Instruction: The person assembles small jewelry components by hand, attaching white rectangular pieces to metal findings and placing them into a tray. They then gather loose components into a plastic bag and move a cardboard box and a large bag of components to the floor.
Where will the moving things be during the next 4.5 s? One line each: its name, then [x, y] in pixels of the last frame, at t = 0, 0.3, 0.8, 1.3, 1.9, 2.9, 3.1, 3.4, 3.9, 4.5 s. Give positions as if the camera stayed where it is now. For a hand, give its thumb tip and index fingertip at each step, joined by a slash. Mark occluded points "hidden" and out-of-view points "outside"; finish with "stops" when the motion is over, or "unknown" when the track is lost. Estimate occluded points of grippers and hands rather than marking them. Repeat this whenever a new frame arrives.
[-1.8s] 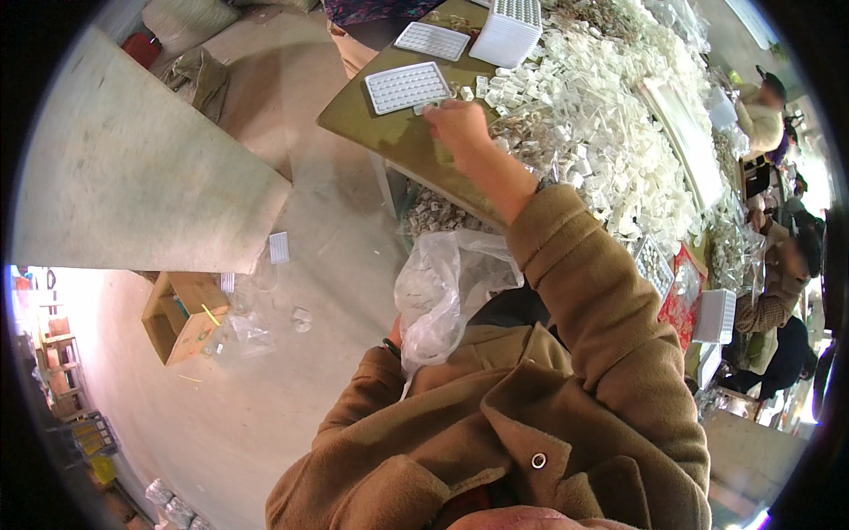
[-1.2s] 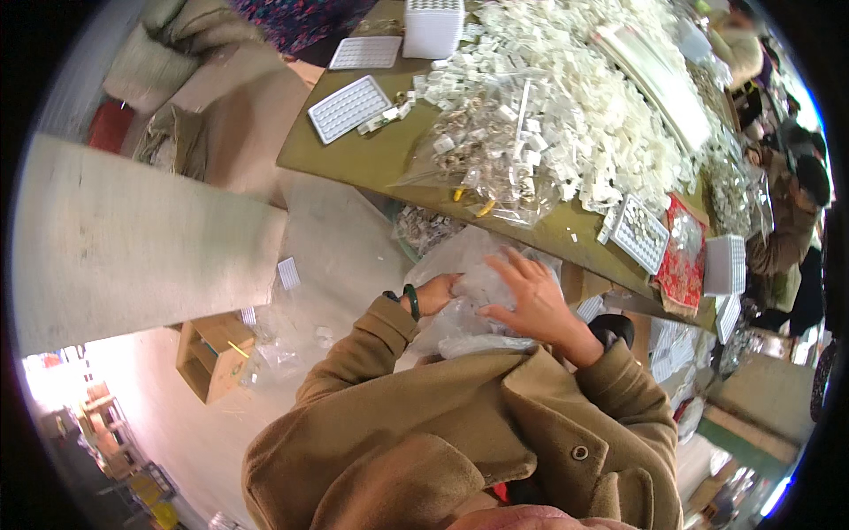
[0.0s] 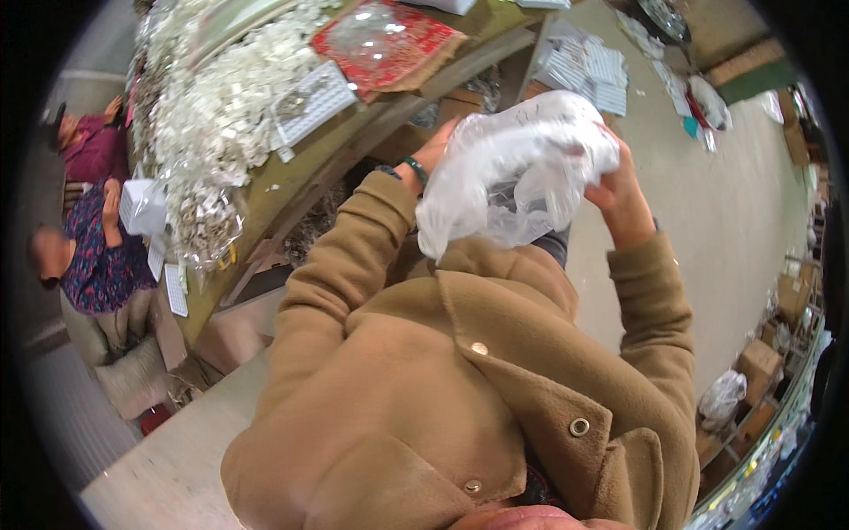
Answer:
translucent white plastic bag of components: [517, 172] [516, 154] [523, 128] [547, 97] [565, 120] [554, 110] [539, 108] [557, 160] [539, 207] [521, 237]
left hand: [474, 132]/[479, 125] [446, 172]/[458, 162] [440, 143]/[445, 131] [477, 59]/[480, 45] [533, 56]/[533, 47] [544, 154]/[551, 146] [535, 132]/[547, 141] [548, 196]/[563, 194] [523, 200]/[510, 190] [512, 166]/[522, 151]
right hand: [590, 125]/[563, 117] [601, 109]/[571, 101] [613, 130]/[603, 122] [656, 82]/[642, 77] [590, 187]/[616, 135] [590, 107]/[578, 94] [592, 123]/[593, 106] [563, 192]/[556, 146] [551, 184]/[546, 159] [519, 248]/[503, 236]

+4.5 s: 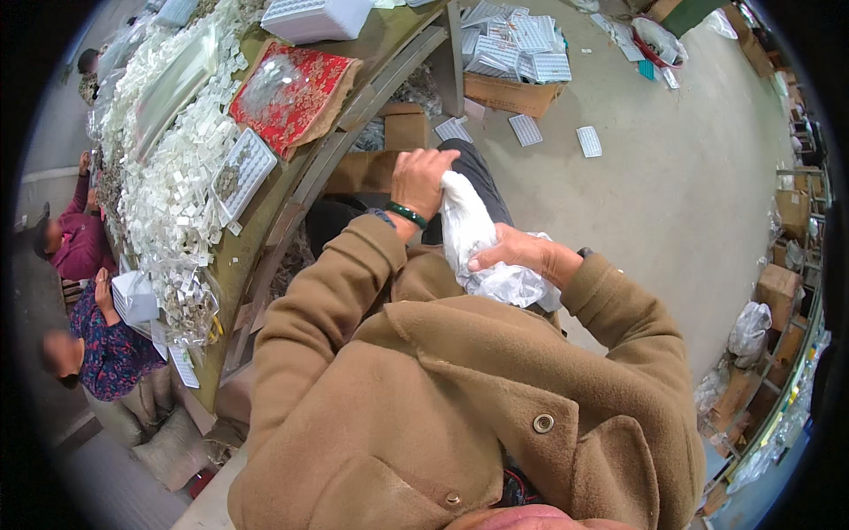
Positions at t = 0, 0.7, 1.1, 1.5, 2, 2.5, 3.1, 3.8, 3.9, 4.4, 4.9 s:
translucent white plastic bag of components: [478, 245] [471, 176] [504, 171] [495, 137] [473, 120] [477, 123] [476, 127] [475, 131] [473, 138] [477, 164] [473, 160]
left hand: [452, 174]/[458, 156] [484, 84]/[490, 88] [513, 139]/[510, 140] [500, 109]/[499, 95] [485, 140]/[467, 112] [482, 134]/[473, 121] [485, 144]/[480, 126] [456, 144]/[430, 121] [458, 149]/[443, 132] [458, 160]/[469, 157] [457, 142]/[464, 141]
right hand: [475, 259]/[460, 250] [464, 210]/[451, 190] [539, 122]/[540, 105] [551, 95]/[540, 81] [492, 152]/[494, 129] [498, 143]/[502, 123] [493, 139]/[500, 112] [477, 141]/[473, 112] [470, 143]/[472, 114] [486, 146]/[485, 117] [478, 145]/[482, 121]

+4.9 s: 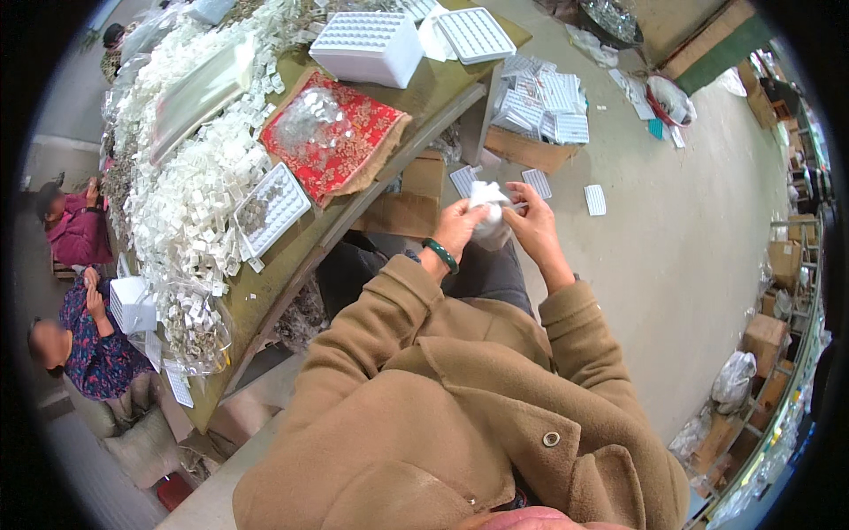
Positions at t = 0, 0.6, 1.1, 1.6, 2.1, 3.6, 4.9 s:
translucent white plastic bag of components: [488, 215] [480, 225] [539, 196] [467, 182] [467, 182] [467, 182] hidden
left hand: [485, 206]/[491, 204] [489, 209]/[489, 191] [426, 252]/[427, 247] [417, 280]/[420, 279] [423, 276]/[425, 276] [270, 277]/[267, 260] [251, 283]/[229, 267]
right hand: [505, 212]/[510, 187] [488, 234]/[492, 199] [543, 192]/[555, 186] [499, 182]/[515, 171] [521, 248]/[524, 240] [354, 203]/[343, 191] [282, 170]/[274, 140]

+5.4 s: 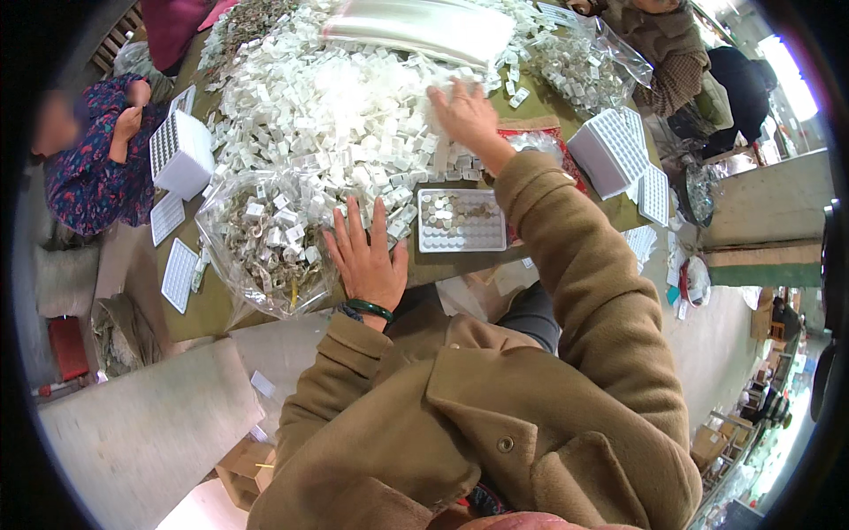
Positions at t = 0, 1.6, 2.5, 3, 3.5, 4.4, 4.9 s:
right hand: [431, 87]/[458, 74] [351, 74]/[369, 71] [441, 110]/[426, 87] [446, 155]/[431, 109] [400, 131]/[390, 89] [585, 292]/[589, 274] [567, 356]/[571, 345]

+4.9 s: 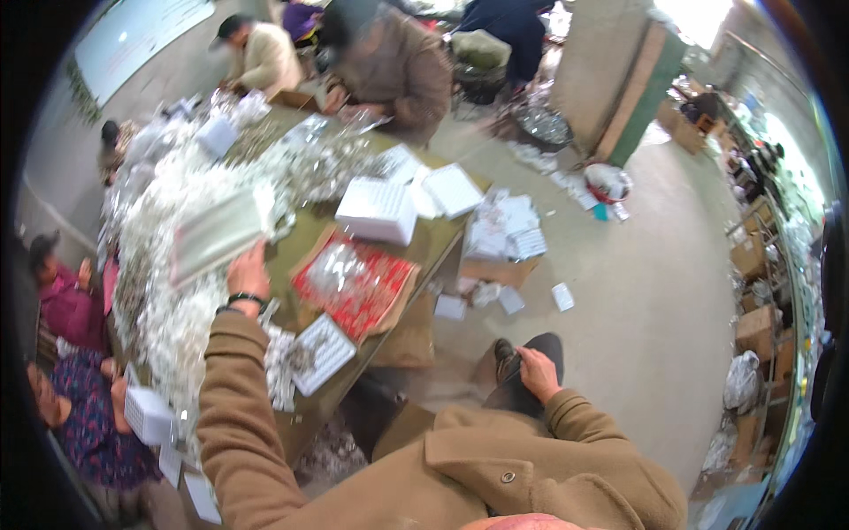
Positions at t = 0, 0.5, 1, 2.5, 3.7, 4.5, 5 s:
left hand: [256, 266]/[260, 239] [254, 249]/[253, 218] [239, 229]/[233, 205] [274, 273]/[271, 265] [419, 319]/[416, 297] [438, 384]/[436, 377] [414, 471]/[409, 466]
right hand: [523, 361]/[517, 351] [518, 357]/[517, 348] [521, 354]/[518, 349] [514, 348]/[511, 345] [422, 352]/[422, 349] [445, 447]/[442, 450] [496, 371]/[488, 368]

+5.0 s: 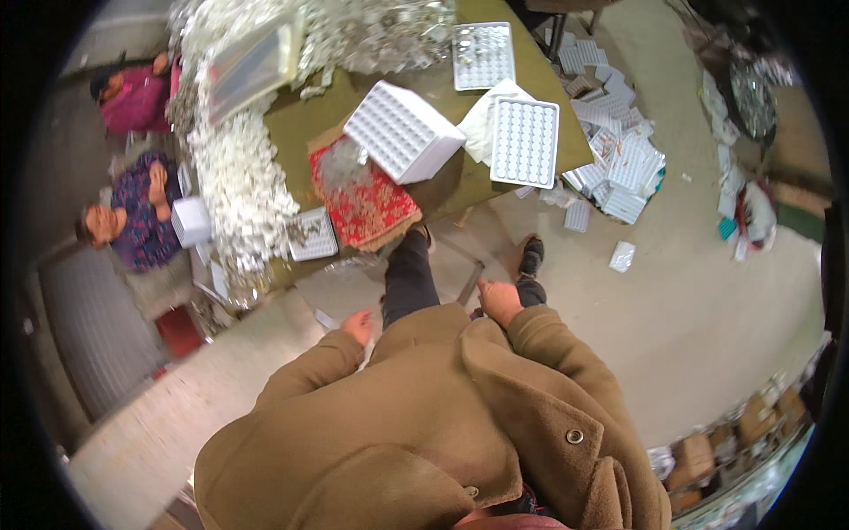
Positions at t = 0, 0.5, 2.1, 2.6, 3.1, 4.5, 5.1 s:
brown cardboard box with blue print: [457, 199] [457, 199] [459, 156] [458, 162] [460, 165] [469, 161] [469, 161]
large clear bag of components: hidden hidden [385, 149] [385, 149] [385, 149] [380, 125] [378, 124]
left hand: [369, 321]/[371, 313] [441, 355]/[429, 347] unknown
right hand: [480, 296]/[480, 286] [558, 310]/[553, 292] [449, 136]/[449, 125] [463, 146]/[469, 139] [477, 153]/[485, 147] [370, 127]/[363, 119] [362, 124]/[356, 117]

